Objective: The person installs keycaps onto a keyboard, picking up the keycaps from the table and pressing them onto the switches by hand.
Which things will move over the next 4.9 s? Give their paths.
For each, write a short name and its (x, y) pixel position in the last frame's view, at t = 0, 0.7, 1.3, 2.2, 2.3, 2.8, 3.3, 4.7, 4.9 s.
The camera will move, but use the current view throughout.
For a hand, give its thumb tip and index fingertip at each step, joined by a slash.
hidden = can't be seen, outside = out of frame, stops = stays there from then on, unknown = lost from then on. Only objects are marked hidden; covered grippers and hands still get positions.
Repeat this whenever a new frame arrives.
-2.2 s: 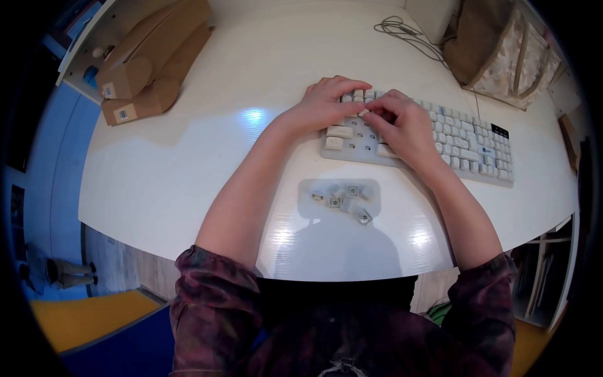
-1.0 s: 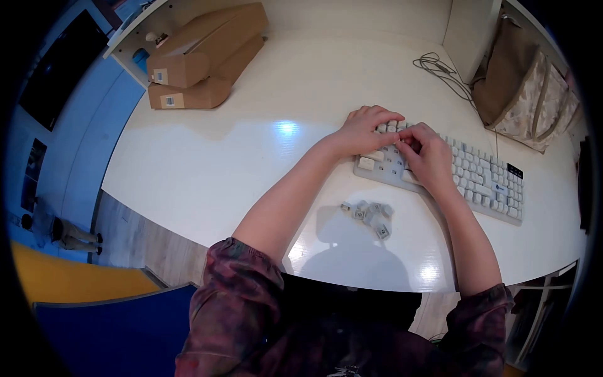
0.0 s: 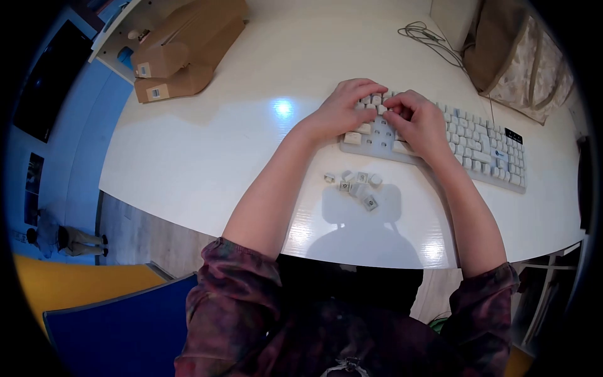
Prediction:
left hand: (371, 114)/(384, 91) (380, 109)/(382, 88) (380, 108)/(385, 89) (379, 105)/(384, 89) (379, 104)/(384, 90) (378, 107)/(383, 89) (377, 104)/(382, 89) (381, 108)/(383, 89) (382, 110)/(384, 89)

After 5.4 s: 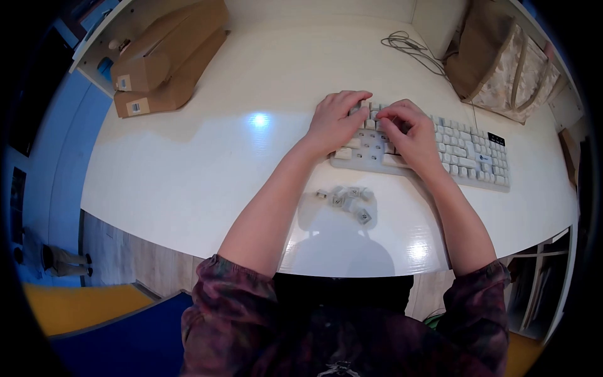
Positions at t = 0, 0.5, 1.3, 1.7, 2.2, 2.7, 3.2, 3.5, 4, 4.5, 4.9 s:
white keycap: (321, 194) (321, 194) (385, 109) (382, 113) stops
left hand: (367, 114)/(368, 97) (363, 103)/(362, 97) (365, 101)/(362, 105) (377, 113)/(374, 115) (376, 116)/(375, 113) (374, 112)/(375, 115) (377, 113)/(376, 117) (376, 113)/(374, 119) stops
right hand: (384, 123)/(380, 117) (352, 192)/(348, 176) (388, 117)/(388, 106) (387, 122)/(387, 107) (383, 122)/(389, 110) stops

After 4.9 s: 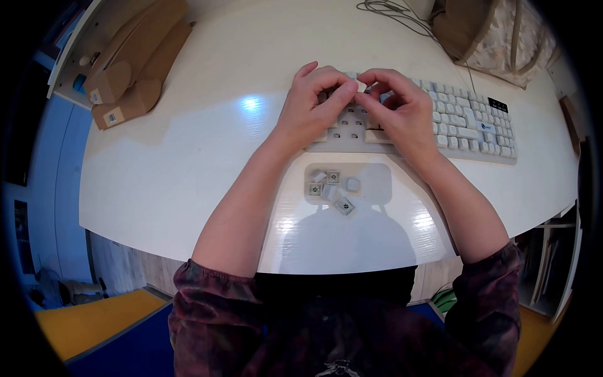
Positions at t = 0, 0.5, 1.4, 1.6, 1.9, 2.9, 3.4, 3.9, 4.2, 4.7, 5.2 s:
white keycap: (361, 87) (338, 103) (337, 107) stops
white keycap: (318, 175) (318, 175) (318, 175) (318, 175) (318, 175) (324, 142) (339, 111) (351, 97) (351, 97) (354, 93) (354, 87)
left hand: (353, 86)/(349, 94) (326, 89)/(330, 66) (334, 106)/(334, 75) (334, 107)/(335, 77) (332, 107)/(336, 76) (334, 99)/(334, 77) (332, 94)/(334, 77) (341, 93)/(338, 95) (342, 93)/(342, 93) (344, 100)/(340, 100) (347, 95)/(346, 97)
right hand: (358, 97)/(361, 80) (343, 112)/(342, 99) (342, 112)/(342, 103) (344, 115)/(345, 108) (345, 125)/(342, 116) (331, 155)/(325, 138) (344, 124)/(338, 101) (355, 107)/(353, 86) (356, 107)/(351, 84) (362, 98)/(357, 78) (358, 100)/(360, 81)

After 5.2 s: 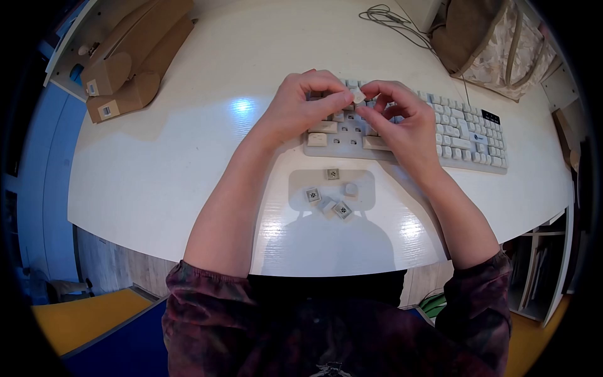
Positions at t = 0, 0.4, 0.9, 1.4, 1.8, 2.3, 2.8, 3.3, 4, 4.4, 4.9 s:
white keycap: (357, 95) (360, 93) (382, 75) (357, 104) (351, 115) stops
left hand: (351, 102)/(349, 104) (346, 99)/(352, 104) (344, 93)/(350, 102) (338, 92)/(343, 80) (349, 111)/(344, 81) stops
right hand: (361, 108)/(364, 90) (366, 100)/(366, 93) (397, 73)/(378, 81) (362, 111)/(361, 98) (357, 121)/(357, 109) (358, 121)/(357, 111) (359, 119)/(357, 110) (359, 121)/(358, 112) stops

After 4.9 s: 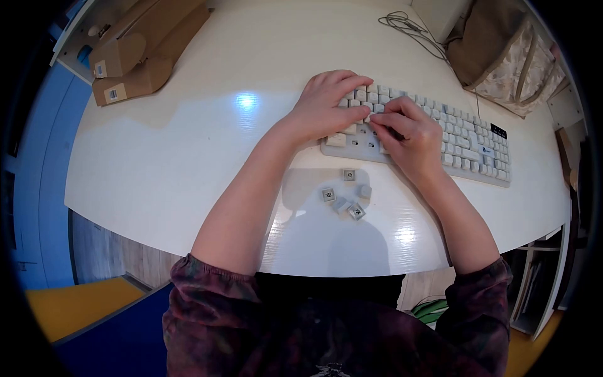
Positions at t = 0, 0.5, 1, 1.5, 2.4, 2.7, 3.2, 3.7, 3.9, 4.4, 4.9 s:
right hand: (375, 124)/(379, 120) (380, 127)/(383, 128) (382, 129)/(383, 122) (381, 133)/(378, 119) (382, 131)/(381, 121) (382, 128)/(381, 121) (377, 127)/(380, 114) (380, 125)/(379, 112) (378, 124)/(379, 114) (377, 125)/(379, 118) (392, 119)/(387, 113)

